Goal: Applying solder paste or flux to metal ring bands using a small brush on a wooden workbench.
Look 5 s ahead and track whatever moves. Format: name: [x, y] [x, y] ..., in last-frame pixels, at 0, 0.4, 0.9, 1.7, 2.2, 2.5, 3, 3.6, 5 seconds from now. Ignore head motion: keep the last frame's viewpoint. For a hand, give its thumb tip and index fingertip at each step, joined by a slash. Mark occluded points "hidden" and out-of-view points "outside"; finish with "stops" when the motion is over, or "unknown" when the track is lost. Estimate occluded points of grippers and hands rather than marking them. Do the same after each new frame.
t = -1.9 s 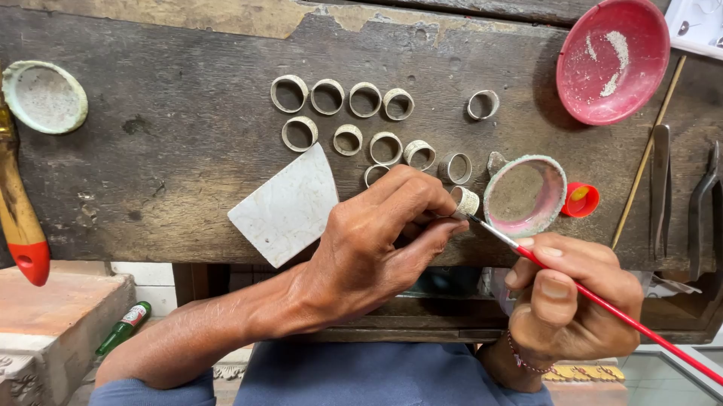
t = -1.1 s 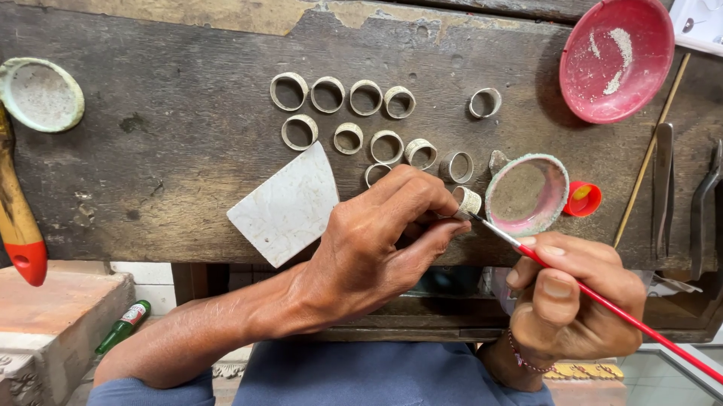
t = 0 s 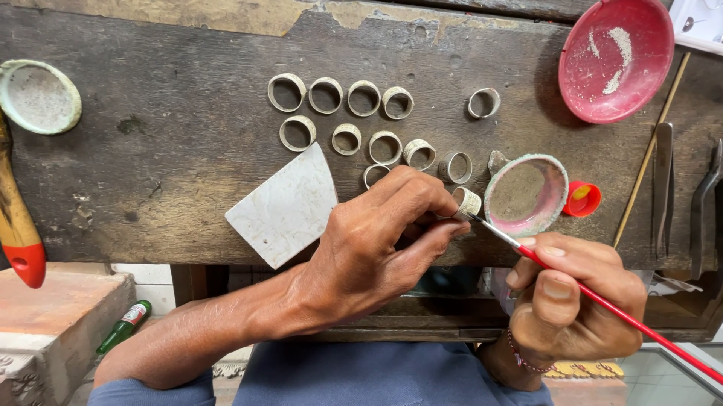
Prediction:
thin red paintbrush: [600, 301] [602, 302] [612, 305] [613, 314] [604, 314] stops
left hand: [461, 223]/[448, 218] [461, 224]/[450, 218] [457, 223]/[453, 215] [454, 222]/[455, 211] stops
right hand: [558, 270]/[558, 258] [560, 270]/[559, 258] [576, 276]/[575, 261] [567, 276]/[569, 267] [552, 272]/[556, 266] [550, 271]/[555, 269] [555, 274]/[558, 271] [558, 275]/[560, 269] [562, 274]/[561, 271]

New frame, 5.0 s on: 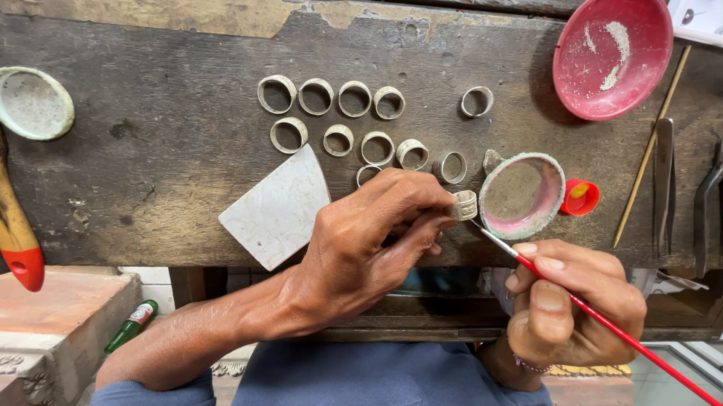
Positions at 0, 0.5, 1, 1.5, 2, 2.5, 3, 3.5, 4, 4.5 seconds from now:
patterned silver ring band: [464, 205] [464, 205] [465, 205] [467, 212] [475, 230] [477, 240] [472, 239] [468, 239] [466, 237] [466, 229]
thin red paintbrush: [596, 315] [593, 317] [599, 316] [598, 302] [554, 269] [543, 271] [533, 270] [526, 269] [526, 268] [612, 300]
left hand: [448, 220]/[448, 206] [446, 219]/[448, 208] [446, 219]/[448, 205] [440, 224]/[451, 212] [446, 236]/[458, 226] [452, 246]/[462, 229] [452, 243]/[462, 221] [449, 239]/[456, 226] [445, 243]/[453, 225] [449, 235]/[453, 218]
right hand: [556, 275]/[555, 271] [551, 274]/[550, 272] [555, 276]/[558, 270] [583, 279]/[582, 260] [507, 259]/[549, 224] [494, 249]/[532, 229] [492, 249]/[519, 231] [485, 250]/[509, 233] [484, 248]/[510, 233] [599, 294]/[601, 237]

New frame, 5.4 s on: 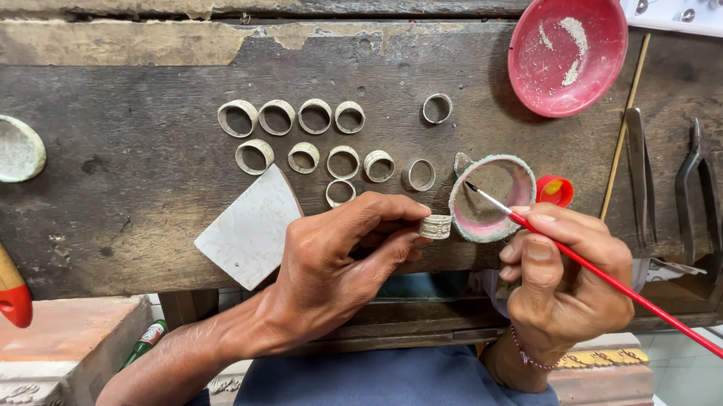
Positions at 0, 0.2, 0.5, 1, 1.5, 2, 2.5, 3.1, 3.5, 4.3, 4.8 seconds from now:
thin red paintbrush: [592, 267] [587, 267] [588, 266] [593, 310] [581, 320] [580, 319] [575, 319] [574, 316] [576, 315] [579, 316] [599, 290]
left hand: [422, 240]/[422, 216] [422, 241]/[422, 215] [418, 239]/[422, 215] [414, 237]/[417, 217] [408, 233]/[418, 219] [409, 234]/[420, 221] [412, 237]/[420, 219] stops
right hand: [544, 235]/[545, 222] [541, 233]/[543, 223] [544, 233]/[542, 224] [552, 279]/[555, 272] [529, 281]/[537, 276] [528, 278]/[534, 275] [525, 279]/[528, 275] [525, 278]/[530, 274] [526, 278]/[532, 275] [529, 276]/[534, 272] [544, 252]/[550, 246]

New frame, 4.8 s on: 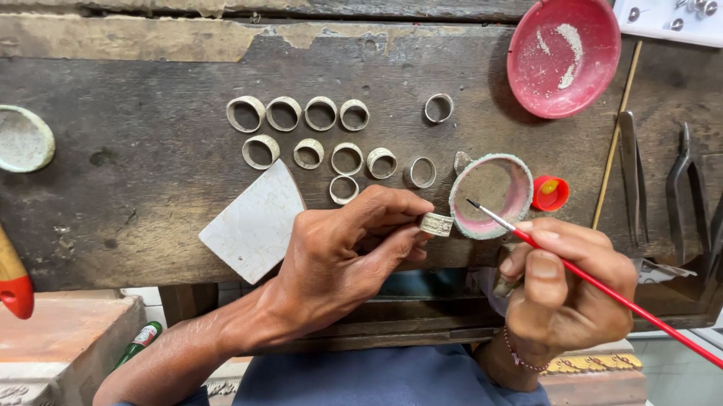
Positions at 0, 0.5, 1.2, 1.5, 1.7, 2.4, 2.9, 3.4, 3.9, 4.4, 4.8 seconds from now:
patterned silver ring band: [436, 224] [438, 225] [435, 222] [435, 222] [436, 222] [436, 222] [436, 222] [436, 223] [437, 223] [439, 223] [450, 239]
thin red paintbrush: [595, 283] [585, 268] [592, 295] [586, 308] [582, 305] [582, 304] [579, 302] [581, 305] [581, 302] [604, 281] [589, 266]
left hand: [418, 234]/[427, 213] [422, 234]/[430, 215] [423, 233]/[425, 213] [426, 234]/[425, 214] [424, 234]/[426, 214] [423, 233]/[425, 213] [423, 233]/[425, 213] [422, 231]/[427, 213] [422, 231]/[427, 213] [423, 232]/[428, 212] [436, 248]/[438, 227]
right hand: [543, 247]/[548, 242] [534, 228]/[530, 219] [550, 269]/[555, 261] [535, 271]/[542, 270] [532, 269]/[539, 267] [534, 269]/[538, 265] [533, 269]/[536, 265] [532, 268]/[538, 267] [533, 267]/[537, 264] [555, 243]/[557, 240] [538, 228]/[544, 222]

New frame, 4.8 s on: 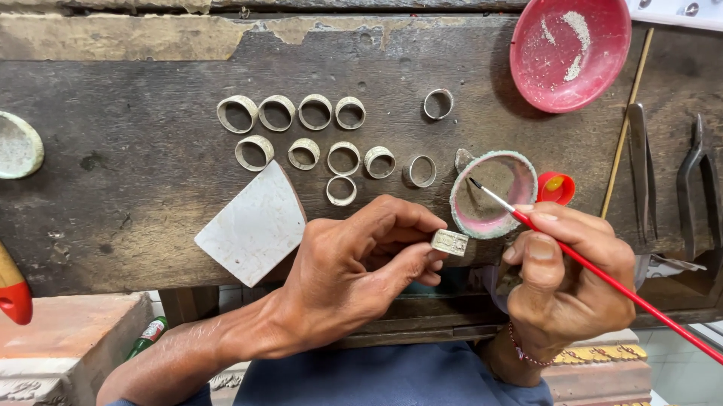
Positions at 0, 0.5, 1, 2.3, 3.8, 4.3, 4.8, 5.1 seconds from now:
patterned silver ring band: [450, 242] [446, 233] [443, 228] stops
thin red paintbrush: [594, 270] [589, 269] [584, 267] [591, 314] stops
left hand: [435, 252]/[437, 230] [433, 245]/[435, 224] [431, 241]/[433, 220] stops
right hand: [541, 230]/[547, 223] [537, 228]/[543, 220] [532, 229]/[536, 220] [542, 276]/[549, 274] stops

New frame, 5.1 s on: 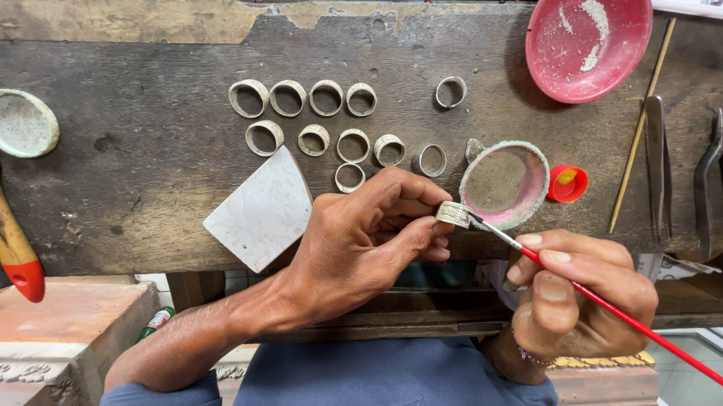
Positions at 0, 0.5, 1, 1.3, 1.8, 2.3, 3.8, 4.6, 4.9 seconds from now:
thin red paintbrush: [604, 303] [600, 302] [600, 302] [600, 303] [599, 303] [610, 302] [601, 257] [612, 305] [603, 309]
left hand: [441, 226]/[444, 207] [442, 227]/[445, 208] [441, 228]/[445, 208] [442, 228]/[446, 208] [442, 226]/[446, 206] [443, 226]/[444, 206] [436, 223]/[443, 200] [429, 219]/[437, 204] [427, 220]/[438, 204]
right hand: [554, 266]/[557, 265] [549, 261]/[553, 262] [549, 265]/[552, 264] [549, 267]/[554, 264] [550, 264]/[555, 264] [566, 271]/[576, 270] [550, 218]/[555, 208] [575, 269]/[577, 267] [563, 275]/[570, 274]

